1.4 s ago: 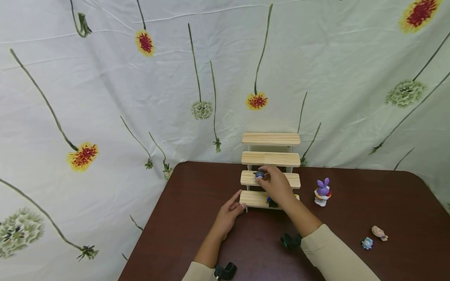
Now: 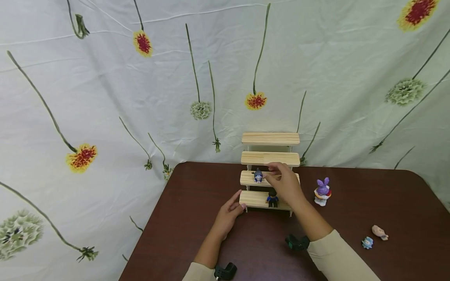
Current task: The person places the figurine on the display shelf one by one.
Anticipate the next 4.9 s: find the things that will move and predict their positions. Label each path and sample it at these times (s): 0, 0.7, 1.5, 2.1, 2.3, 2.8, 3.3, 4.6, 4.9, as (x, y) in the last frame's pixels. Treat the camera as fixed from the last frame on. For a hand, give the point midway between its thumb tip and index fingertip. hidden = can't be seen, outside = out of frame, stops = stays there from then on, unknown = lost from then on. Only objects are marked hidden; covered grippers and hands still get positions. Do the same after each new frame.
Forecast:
right hand: (256, 169) (269, 168) (283, 169) (298, 170) (303, 170) (315, 171) (315, 177) (312, 187) (313, 187)

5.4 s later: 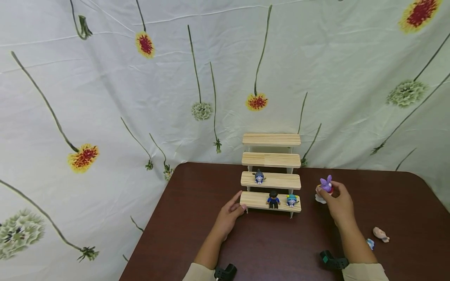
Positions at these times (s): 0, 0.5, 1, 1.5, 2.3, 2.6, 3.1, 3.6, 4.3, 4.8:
purple bunny figurine in a bowl: (324, 189) (324, 184) (323, 181) (317, 178) (304, 177) (300, 176) (293, 175) (286, 174) stops
right hand: (314, 184) (314, 178) (312, 174) (307, 170) (295, 171) (291, 171) (285, 171) (277, 171) stops

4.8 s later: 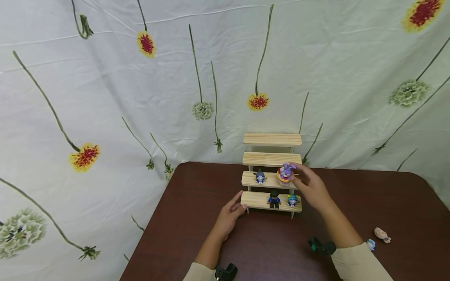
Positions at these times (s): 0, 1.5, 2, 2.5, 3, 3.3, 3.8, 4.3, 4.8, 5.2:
right hand: (281, 169) (312, 182) (321, 195) (332, 206) (342, 217) (348, 223) (356, 232) (356, 236) stops

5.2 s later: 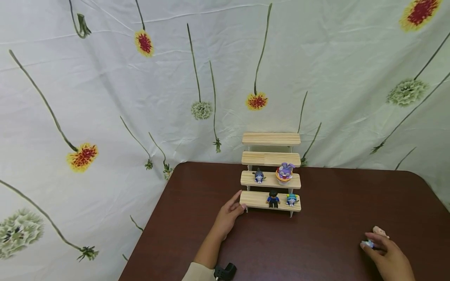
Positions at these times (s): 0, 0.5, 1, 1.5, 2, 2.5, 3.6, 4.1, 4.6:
small light blue figurine: (368, 244) (369, 244) (368, 238) (358, 233) (358, 233) (359, 232) (346, 210) (336, 197) (328, 187)
right hand: (352, 236) (352, 236) (352, 231) (347, 230) (345, 227) (346, 226) (332, 206) (324, 194) (318, 186)

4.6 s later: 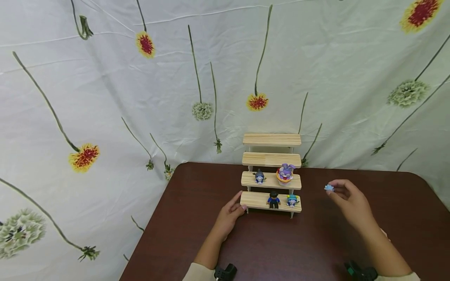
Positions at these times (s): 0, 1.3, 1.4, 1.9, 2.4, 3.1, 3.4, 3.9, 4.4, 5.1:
small light blue figurine: (329, 188) (306, 168) (305, 166) (298, 161) stops
right hand: (318, 187) (296, 166) (294, 164) (287, 160) (286, 158) (286, 157) (291, 157) (301, 159) (313, 166) (335, 180)

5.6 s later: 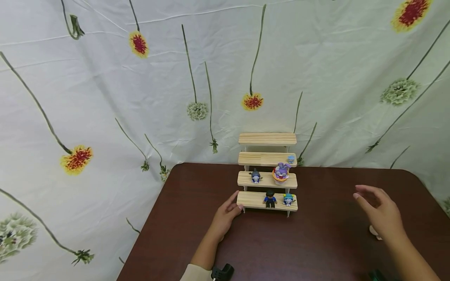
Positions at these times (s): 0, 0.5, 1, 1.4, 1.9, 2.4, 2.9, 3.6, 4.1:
small pale pink figurine: (374, 232) (374, 232) (374, 232) (374, 232) (375, 230) (374, 230) (371, 223) (357, 213) (347, 203)
right hand: (344, 190) (356, 206) (363, 215) (364, 219) (363, 221) (359, 222) (357, 217) (343, 208) (334, 198)

